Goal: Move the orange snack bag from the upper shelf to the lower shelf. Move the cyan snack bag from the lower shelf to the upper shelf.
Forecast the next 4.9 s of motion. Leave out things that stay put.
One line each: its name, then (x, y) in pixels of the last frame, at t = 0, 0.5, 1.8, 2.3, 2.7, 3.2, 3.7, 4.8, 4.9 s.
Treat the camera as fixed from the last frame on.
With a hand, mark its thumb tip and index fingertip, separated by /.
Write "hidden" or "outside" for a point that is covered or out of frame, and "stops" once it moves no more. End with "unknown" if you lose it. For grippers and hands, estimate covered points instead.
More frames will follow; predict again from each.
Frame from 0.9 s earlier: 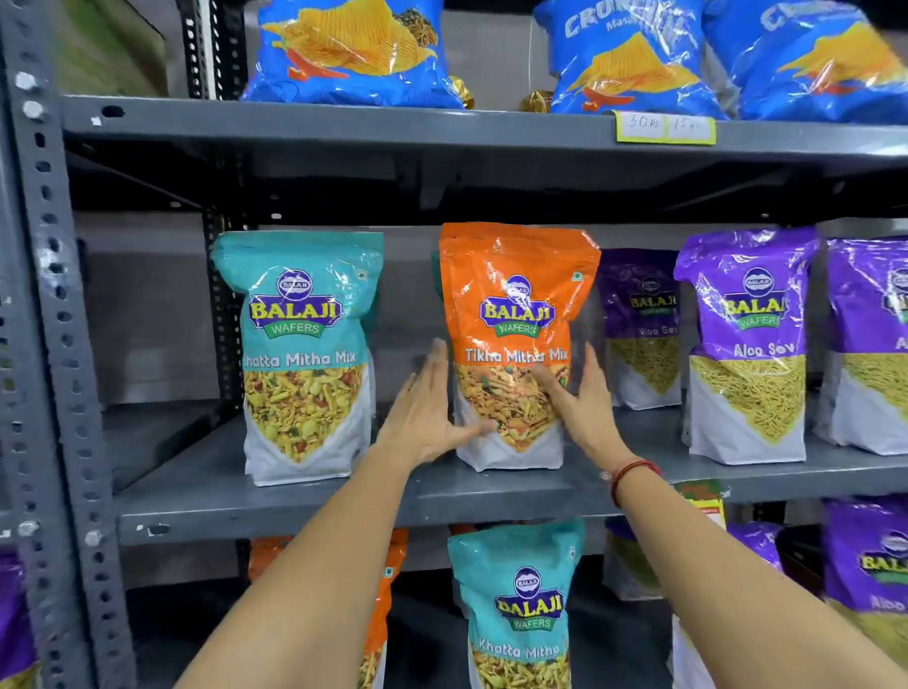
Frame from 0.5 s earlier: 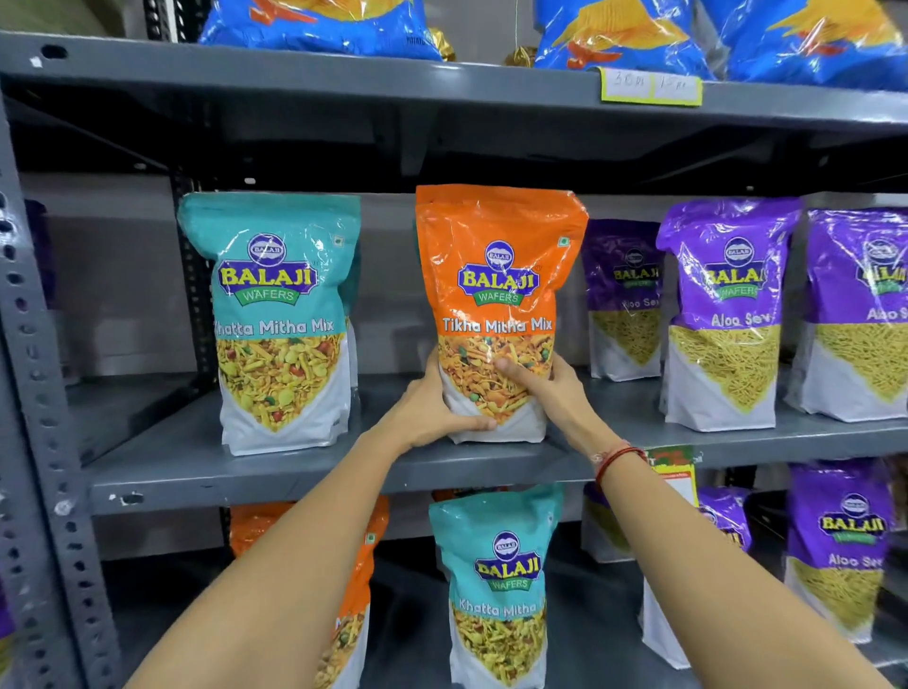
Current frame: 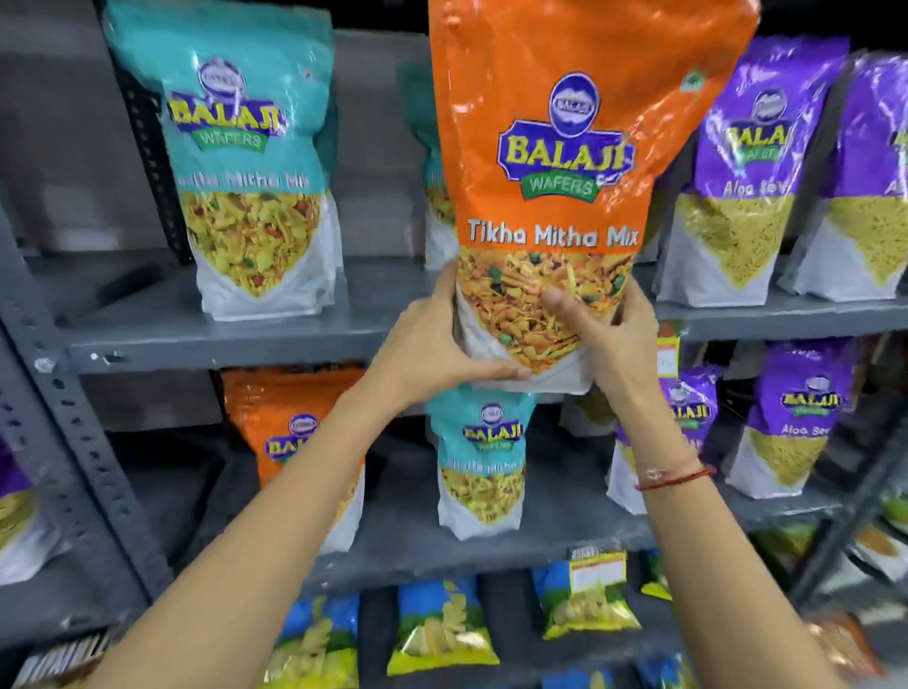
orange Tikha Mitha Mix snack bag: (560, 192) (563, 395) (582, 452) stops
cyan Khatta Mitha snack bag: (482, 455) (482, 455) (483, 429) (454, 445) (410, 458) (399, 488) (337, 497) (486, 162) (486, 163)
left hand: (536, 369)/(483, 261) (552, 516)/(506, 426) (478, 526)/(457, 484) (453, 528)/(422, 485) (420, 558)/(403, 515) (392, 587)/(375, 567) (300, 684)/(308, 610) (462, 270)/(454, 249) (460, 273)/(449, 245)
right hand: (547, 292)/(568, 267) (551, 473)/(579, 436) (481, 512)/(521, 477) (461, 515)/(488, 485) (437, 538)/(469, 493) (416, 536)/(472, 473) (343, 617)/(413, 509) (492, 237)/(535, 194) (494, 251)/(537, 202)

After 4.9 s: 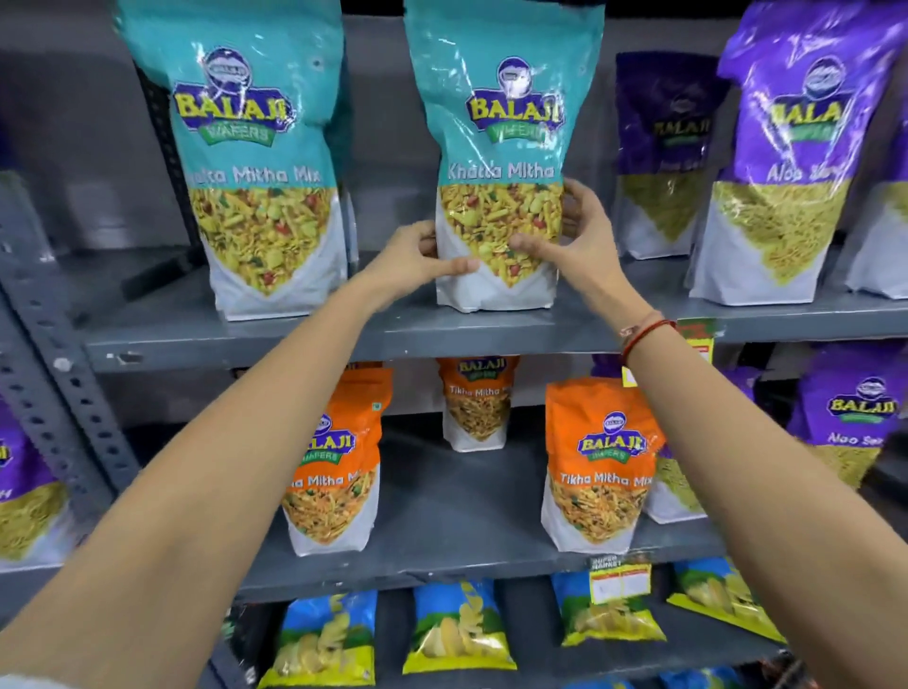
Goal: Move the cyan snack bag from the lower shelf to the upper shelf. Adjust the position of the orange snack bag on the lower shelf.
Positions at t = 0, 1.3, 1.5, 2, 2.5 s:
orange Tikha Mitha Mix snack bag: (602, 463) (602, 463) (606, 453) (506, 442) (501, 448)
cyan Khatta Mitha snack bag: (502, 153) (497, 232) stops
left hand: (474, 271)/(463, 240) (568, 530)/(530, 473) (580, 543)/(550, 499) (496, 520)/(469, 488) (480, 527)/(455, 492)
right hand: (510, 247)/(557, 194) (606, 511)/(639, 494) (587, 517)/(614, 493) (508, 495)/(533, 465) (497, 502)/(520, 476)

